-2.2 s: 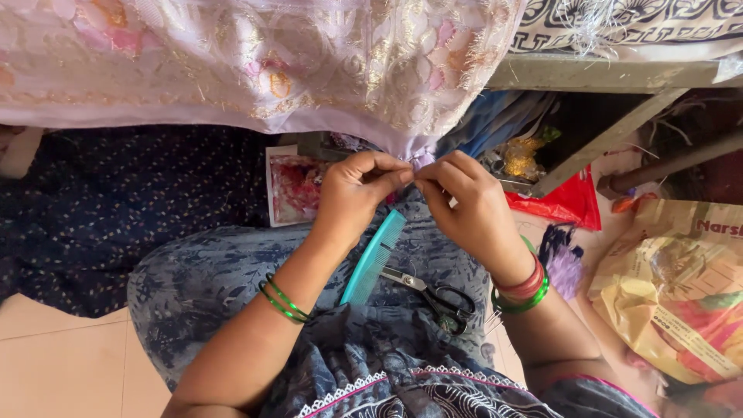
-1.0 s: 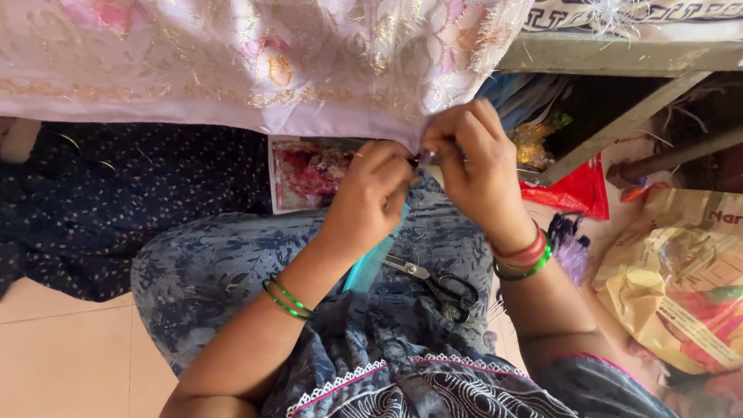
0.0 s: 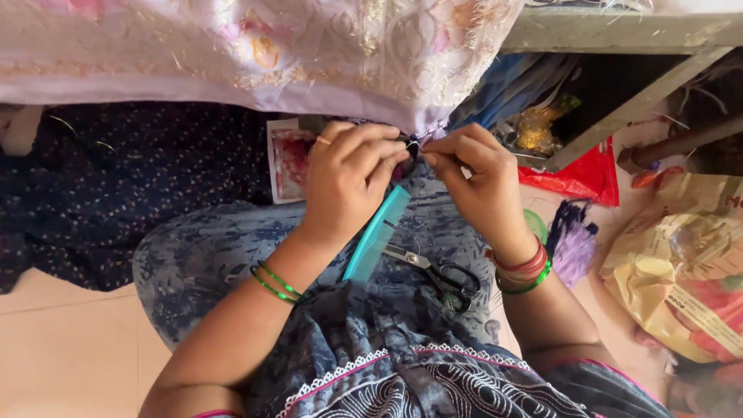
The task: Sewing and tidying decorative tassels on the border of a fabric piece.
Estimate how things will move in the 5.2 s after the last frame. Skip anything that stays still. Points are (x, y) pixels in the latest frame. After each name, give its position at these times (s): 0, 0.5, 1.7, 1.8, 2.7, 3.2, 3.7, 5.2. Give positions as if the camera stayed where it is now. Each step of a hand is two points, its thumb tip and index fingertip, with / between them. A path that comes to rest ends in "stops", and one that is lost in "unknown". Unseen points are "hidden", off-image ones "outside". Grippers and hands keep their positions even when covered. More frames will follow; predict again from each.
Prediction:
black-handled scissors: (433, 269) (433, 269) (433, 269) (433, 269) (433, 269) (433, 269) (433, 269) (462, 212)
pink embroidered fabric: (261, 56) (259, 52) (254, 57) (254, 56) (260, 46) (251, 22) (253, 32) (248, 52)
navy thread bundle: (409, 152) (407, 159) (384, 164) (384, 167) (401, 165) (411, 163) (408, 175) (387, 122)
thin silver thread: (414, 145) (416, 138) (383, 122) (387, 125) (427, 148) (421, 150) (407, 145) (380, 130)
left hand: (399, 153)/(397, 146) (399, 134)/(388, 138) (387, 142)/(386, 143) (389, 143)/(385, 143) (422, 161)/(416, 155) (400, 128)/(394, 134) (405, 162)/(404, 160) (372, 130)/(368, 136)
right hand: (429, 157)/(428, 150) (454, 150)/(435, 144) (402, 139)/(400, 121) (405, 143)/(394, 128) (432, 166)/(434, 149) (444, 154)/(454, 156) (419, 219)/(416, 216) (473, 257)/(480, 250)

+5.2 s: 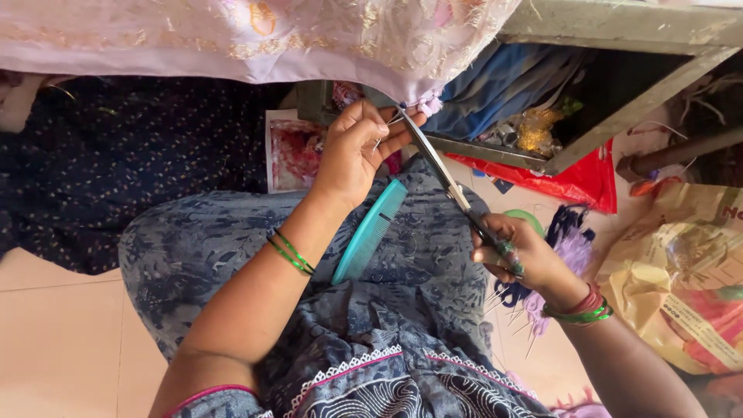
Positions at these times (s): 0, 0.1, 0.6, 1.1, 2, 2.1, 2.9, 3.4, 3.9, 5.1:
black-handled scissors: (467, 210) (468, 212) (482, 220) (473, 222) (532, 196) (531, 196) (518, 174) (492, 158) (488, 164) hidden
pink embroidered fabric: (261, 42) (260, 44) (262, 46) (259, 45) (277, 51) (275, 49) (267, 44) (271, 49) (272, 8) (272, 8)
navy thread bundle: (396, 117) (392, 117) (393, 109) (385, 126) (371, 160) (367, 159) (393, 141) (394, 137) (379, 157) (349, 156)
thin silver thread: (389, 125) (386, 110) hidden hidden hidden hidden hidden hidden hidden hidden
left hand: (380, 125)/(376, 131) (379, 119)/(377, 122) (404, 113)/(402, 111) (387, 146)/(376, 132) (442, 113)/(438, 112) (443, 114)/(438, 111) (405, 117)/(413, 127) (403, 126)/(413, 133) (388, 125)/(397, 130) (303, 185)/(307, 186)
right hand: (475, 257)/(482, 251) (472, 261)/(482, 253) (479, 268)/(489, 261) (476, 264)/(484, 262) (543, 245)/(556, 231) (540, 245)/(551, 230) (529, 229)/(549, 198) (504, 206)/(529, 172) (505, 213)/(524, 188) (403, 148)/(402, 140)

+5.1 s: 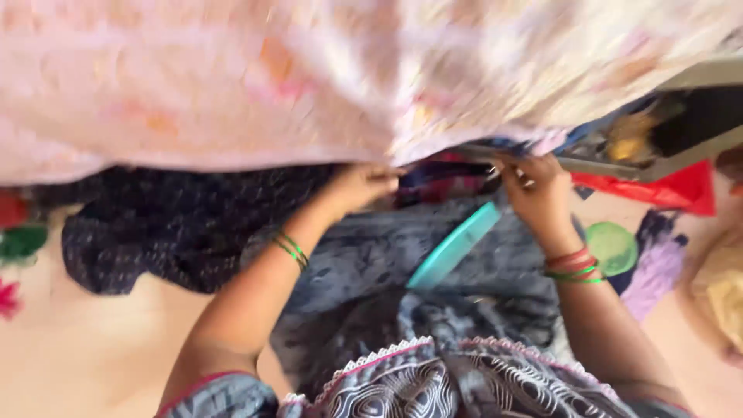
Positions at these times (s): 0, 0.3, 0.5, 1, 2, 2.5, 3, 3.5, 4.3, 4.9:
pink embroidered fabric: (337, 81) (337, 81) (337, 81) (337, 81) (419, 51) (433, 48) (426, 62) (431, 59) (422, 13) (408, 27)
navy thread bundle: (447, 172) (452, 191) (456, 207) (646, 222) (543, 231) (532, 212) (521, 208) (522, 207) (525, 207) (533, 185)
left hand: (397, 190)/(399, 191) (422, 198)/(412, 201) (468, 222)/(466, 187) (452, 185)/(443, 181) (556, 163)/(558, 168) (529, 166)/(535, 168) (534, 192)/(539, 164) (535, 185)/(539, 174) (526, 174)/(533, 178) (526, 162)/(542, 175)
right hand: (502, 177)/(502, 168) (491, 172)/(486, 161) (470, 208)/(472, 201) outside (596, 214)/(596, 209) (545, 187)/(543, 187) (536, 198)/(533, 195) (534, 193)/(546, 185) (566, 190)/(574, 185) (637, 151)/(647, 152)

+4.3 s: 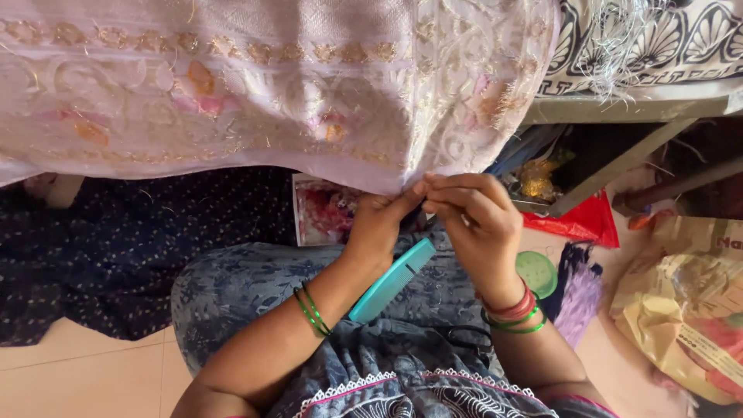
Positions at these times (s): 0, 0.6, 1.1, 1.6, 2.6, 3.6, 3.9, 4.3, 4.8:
teal comb: (392, 282) (392, 282) (392, 282) (392, 282) (392, 282) (392, 282) (392, 282) (386, 281) (365, 289)
pink embroidered fabric: (279, 86) (278, 99) (289, 109) (313, 123) (275, 83) (292, 100) (288, 96) (288, 90) (296, 123)
navy thread bundle: (413, 221) (420, 199) (520, 120) (498, 236) (415, 205) (411, 216) (414, 220) (404, 210) (400, 214)
left hand: (420, 189)/(429, 191) (417, 180)/(435, 186) (407, 174)/(420, 179) (416, 201)/(424, 187) (412, 199)/(424, 201) (404, 196)/(408, 190) (423, 191)/(423, 198) (419, 179)/(420, 187) (420, 182)/(422, 186)
right hand: (440, 197)/(443, 191) (485, 151)/(491, 150) (673, 84)/(663, 87) (634, 309)/(621, 305) unknown

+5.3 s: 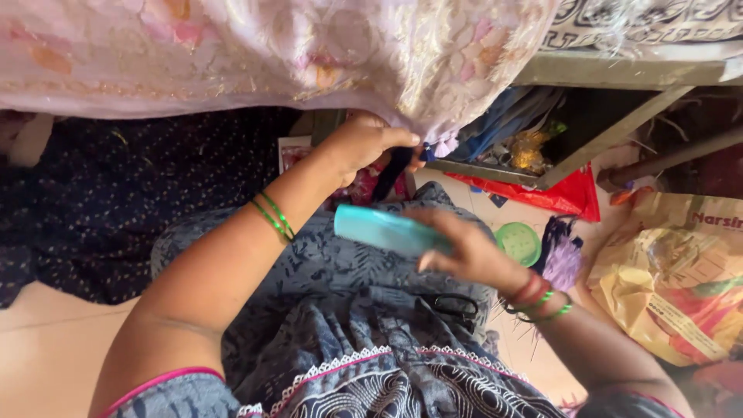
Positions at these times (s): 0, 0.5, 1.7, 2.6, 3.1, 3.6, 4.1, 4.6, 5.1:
teal comb: (395, 232) (458, 189) (411, 284) stops
pink embroidered fabric: (279, 56) (270, 42) (279, 61) (275, 46) (277, 52) (273, 46) (277, 47) (285, 52) (278, 48)
navy thread bundle: (391, 173) (404, 164) (409, 164) (421, 199) (441, 205) (412, 176) (404, 197) (415, 191) (410, 184)
left hand: (414, 139)/(417, 149) (415, 141)/(418, 146) (410, 163)/(414, 166) (426, 156)/(422, 171) (418, 183)/(431, 169) (409, 173)/(422, 176) (420, 163)/(421, 172) (419, 162)/(424, 163) (415, 162)/(420, 162)
right hand: (419, 270)/(409, 222) (472, 191)/(453, 172) (434, 176)/(428, 161) (425, 206)/(411, 215) (453, 212)/(439, 227) (431, 175)/(415, 180) (427, 167)/(413, 172) (509, 156)/(505, 153) outside

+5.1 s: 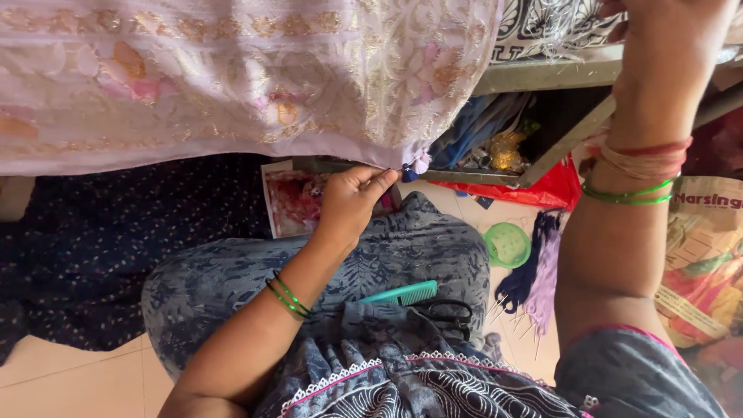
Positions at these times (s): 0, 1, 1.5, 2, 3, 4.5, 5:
pink embroidered fabric: (250, 79) (246, 77) (246, 81) (257, 107) (259, 117) (260, 102) (242, 101)
navy thread bundle: (389, 197) (387, 189) (397, 199) (393, 194) (378, 228) (378, 205) (344, 177)
thin silver thread: hidden (513, 220) (387, 213) (393, 228) (357, 187) (392, 168) (359, 146)
left hand: (392, 176)/(397, 176) (379, 166)/(386, 168) (396, 178)/(404, 180) (389, 176)/(400, 176) (391, 185)/(402, 186) (395, 183)/(389, 184) (365, 166)/(368, 161)
right hand: outside (550, 194)/(546, 196) (396, 219)/(389, 223) (421, 211)/(413, 213) (389, 233)/(373, 189) (403, 145)/(392, 141) (358, 134)/(351, 130)

